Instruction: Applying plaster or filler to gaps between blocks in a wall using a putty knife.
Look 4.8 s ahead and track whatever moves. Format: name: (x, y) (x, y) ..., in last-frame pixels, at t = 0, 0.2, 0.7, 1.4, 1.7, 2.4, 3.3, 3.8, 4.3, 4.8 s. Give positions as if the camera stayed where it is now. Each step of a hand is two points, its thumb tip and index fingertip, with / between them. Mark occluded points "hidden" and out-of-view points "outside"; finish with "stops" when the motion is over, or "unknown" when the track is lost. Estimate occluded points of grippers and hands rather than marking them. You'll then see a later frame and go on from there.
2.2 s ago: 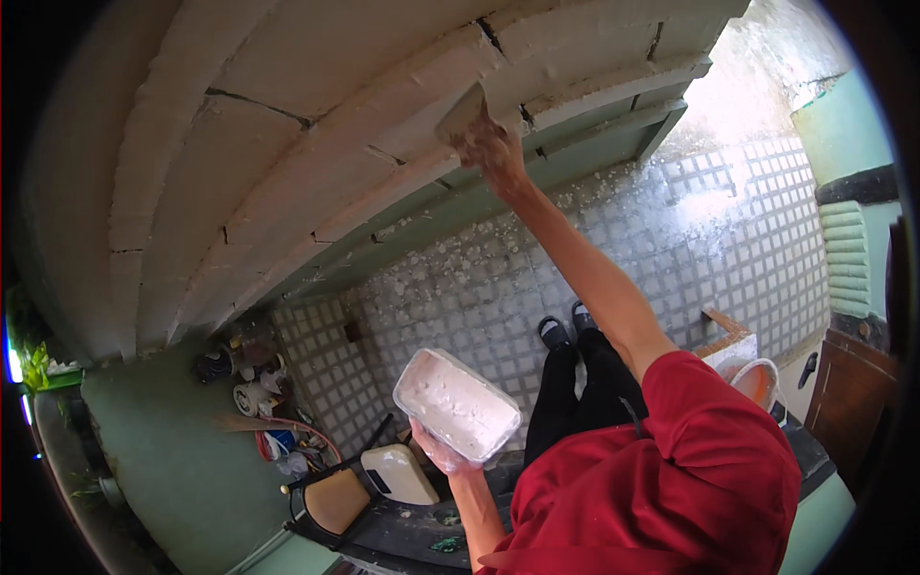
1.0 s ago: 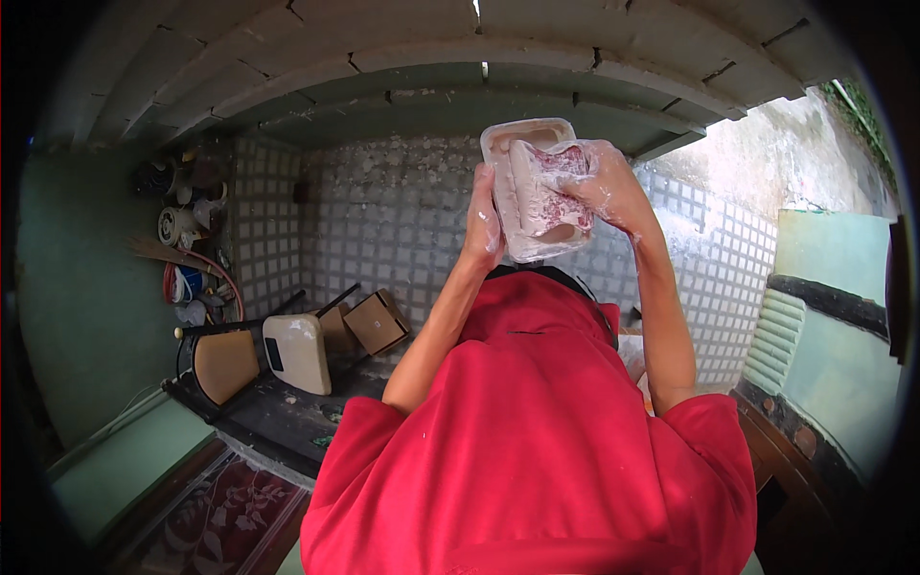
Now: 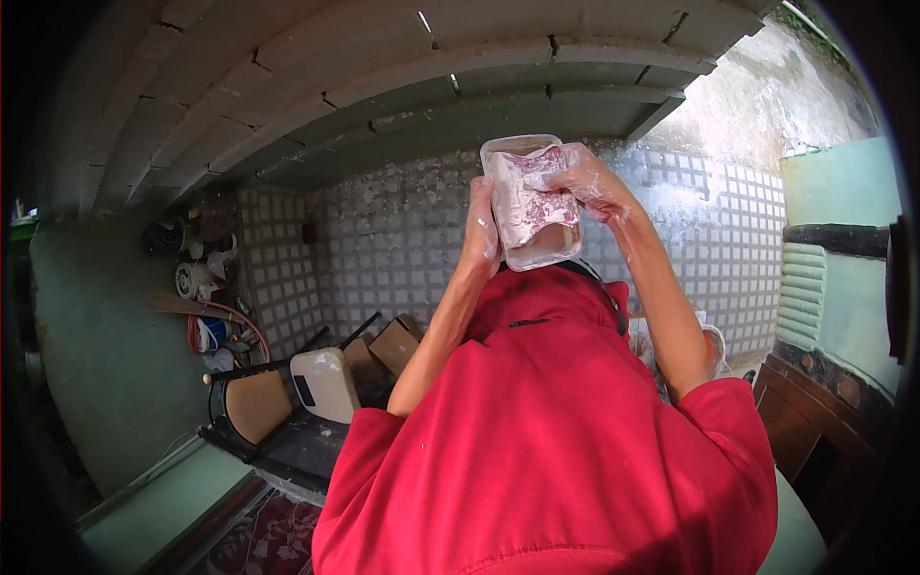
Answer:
rectangular plastic tub of plaster: (529, 204) (528, 207) (500, 188) (450, 245) (440, 248) (437, 261) (410, 278) stops
plaster-covered red putty knife: (536, 194) (537, 196) (565, 129) (525, 48) (512, 23) (525, 49) (526, 12) (526, 31) (511, 37) (499, 44)
left hand: (484, 180)/(505, 182) (484, 181)/(507, 181) (450, 178)/(483, 163) (401, 250)/(421, 229) (392, 252)/(410, 232) (389, 263)/(408, 244) (368, 278)/(387, 262) stops
right hand: (542, 184)/(524, 169) (544, 187)/(528, 171) (579, 134)/(570, 115) (526, 43)/(522, 43) (520, 28)/(516, 25) (527, 50)/(524, 48) (521, 31)/(517, 13) (519, 47)/(515, 28) (499, 52)/(497, 34) (491, 60)/(488, 41)

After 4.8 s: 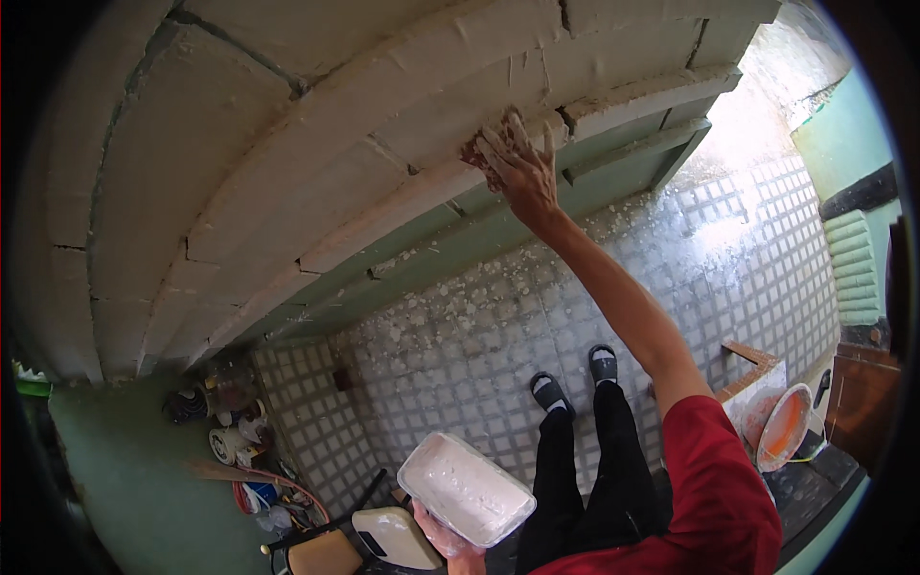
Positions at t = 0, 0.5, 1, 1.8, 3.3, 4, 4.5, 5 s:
rectangular plastic tub of plaster: (466, 489) (457, 490) (455, 484) (458, 479) (435, 497) (446, 497) (456, 495) (435, 499)
plaster-covered red putty knife: (494, 141) (538, 121) (486, 119) (448, 126) (442, 112) (432, 130) (445, 120) (454, 142)
left hand: (410, 502)/(429, 469) (406, 503)/(425, 470) (402, 495)/(421, 464) (404, 488)/(424, 457) (387, 509)/(405, 479) (398, 512)/(414, 479) (404, 510)/(422, 480) (386, 513)/(405, 483)
right hand: (490, 168)/(478, 141) (546, 152)/(536, 117) (503, 158)/(486, 124) (463, 156)/(436, 120) (441, 142)/(425, 117) (434, 159)/(416, 137) (444, 150)/(427, 125) (452, 170)/(439, 145)

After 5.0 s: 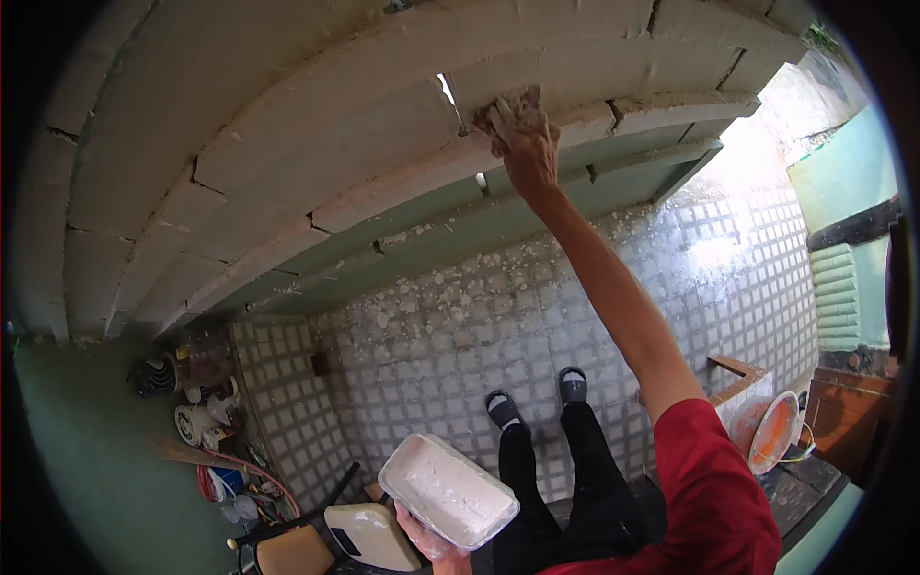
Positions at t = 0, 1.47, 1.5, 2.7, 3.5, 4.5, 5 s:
rectangular plastic tub of plaster: (448, 492) (448, 495) (448, 495) (430, 498) (430, 487) (401, 494) (397, 494)
plaster-covered red putty knife: (507, 114) (514, 102) (510, 88) (510, 137) (485, 119) (459, 136) (462, 137)
left hand: (393, 507)/(413, 473) (394, 508)/(413, 475) (394, 509)/(413, 476) (375, 513)/(395, 474) (372, 501)/(392, 463) (345, 506)/(361, 467) (337, 508)/(354, 468)
right hand: (500, 142)/(492, 114) (503, 132)/(498, 102) (498, 120)/(494, 88) (515, 135)/(515, 129) (479, 130)/(483, 121) (447, 150)/(445, 151) (458, 164)/(458, 161)

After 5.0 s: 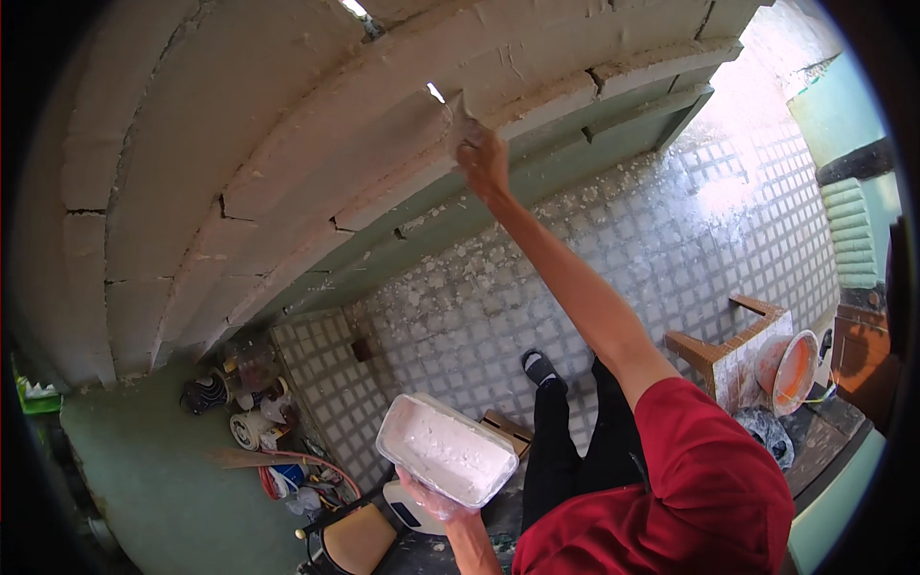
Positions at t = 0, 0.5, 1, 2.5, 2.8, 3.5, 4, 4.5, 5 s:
rectangular plastic tub of plaster: (447, 450) (456, 445) (442, 456) (447, 465) (450, 464) (453, 470) (446, 471) (442, 472) (438, 476)
plaster-covered red putty knife: (461, 124) (559, 80) (465, 109) (484, 85) (501, 87) (522, 81) (457, 104) (507, 119) (464, 108)
left hand: (396, 469)/(408, 433) (406, 463)/(420, 425) (392, 474)/(406, 435) (401, 484)/(413, 445) (400, 486)/(412, 446) (403, 494)/(413, 453) (401, 492)/(411, 453) (396, 494)/(405, 452) (393, 502)/(398, 463)
right hand: (463, 149)/(462, 146) (549, 103)/(546, 77) (481, 138)/(462, 102) (493, 121)/(481, 90) (517, 122)/(506, 90) (528, 116)/(521, 90) (470, 129)/(454, 102) (502, 117)/(504, 114) (452, 113)/(453, 117)

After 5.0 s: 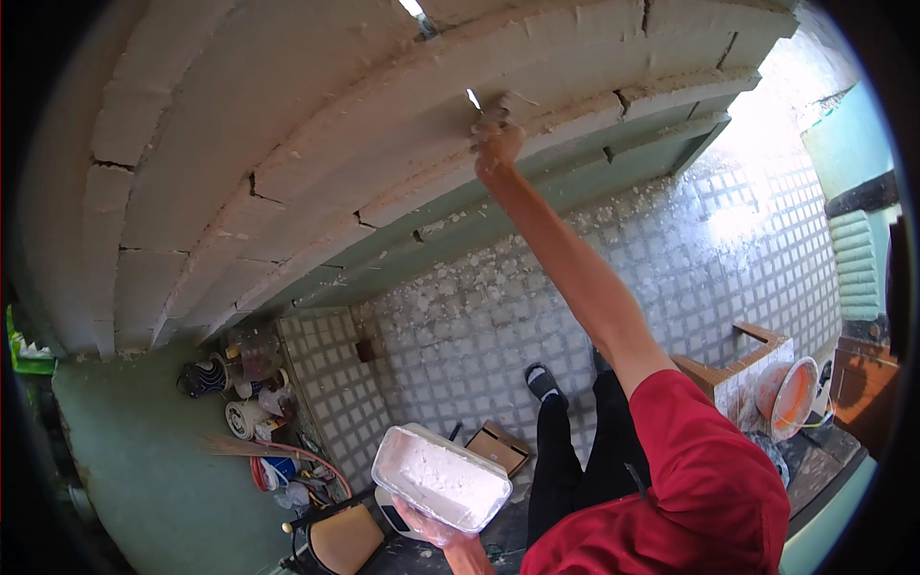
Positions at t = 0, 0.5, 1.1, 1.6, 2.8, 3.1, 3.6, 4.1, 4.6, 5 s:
rectangular plastic tub of plaster: (441, 477) (435, 483) (432, 486) (433, 483) (435, 480) (434, 480) (443, 484) (521, 440) (480, 448) (391, 451)
plaster-covered red putty knife: (492, 119) (547, 121) (559, 113) (486, 123) (497, 117) (544, 109) (505, 169) (652, 363) (575, 450) (396, 459)
left hand: (395, 501)/(402, 461) (389, 505)/(399, 467) (385, 507)/(393, 473) (386, 502)/(397, 467) (387, 495)/(398, 461) (385, 499)/(394, 462) (395, 501)/(407, 463) (452, 460)/(484, 411) (411, 451)/(454, 413) (340, 439)/(374, 417)
right hand: (480, 123)/(480, 127) (540, 127)/(548, 115) (554, 133)/(557, 106) (493, 160)/(487, 137) (503, 144)/(500, 123) (535, 130)/(536, 109) (506, 190)/(508, 159) (689, 362)/(675, 329) (611, 466)/(599, 434) (410, 474)/(408, 440)

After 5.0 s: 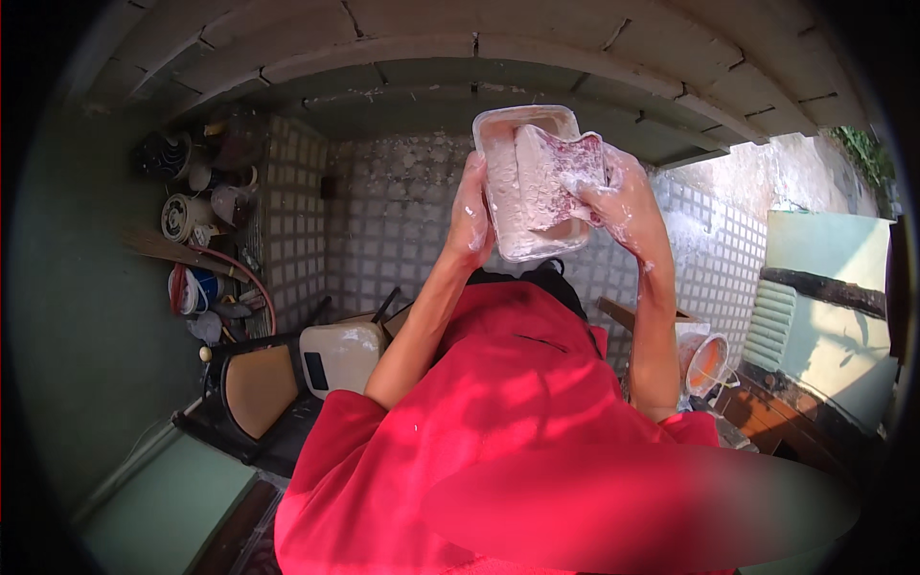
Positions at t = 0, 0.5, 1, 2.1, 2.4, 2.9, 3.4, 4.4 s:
rectangular plastic tub of plaster: (526, 183) (516, 178) (539, 170) (558, 143) (559, 135) (569, 138) (570, 149) (543, 123)
plaster-covered red putty knife: (558, 177) (541, 171) (560, 165) (583, 149) (589, 146) (583, 144) (581, 156) (631, 96)
left hand: (478, 156)/(517, 150) (474, 148)/(500, 151) (497, 135)/(528, 138) (512, 111)/(546, 110) (512, 103)/(546, 105) (522, 102)/(554, 110) (535, 113)/(558, 121) (503, 91)/(528, 96)
right hand: (583, 185)/(579, 162) (567, 179)/(561, 162) (586, 169)/(583, 148) (608, 155)/(604, 137) (610, 154)/(609, 134) (602, 148)/(600, 130) (596, 160)/(592, 144) (646, 113)/(637, 93)

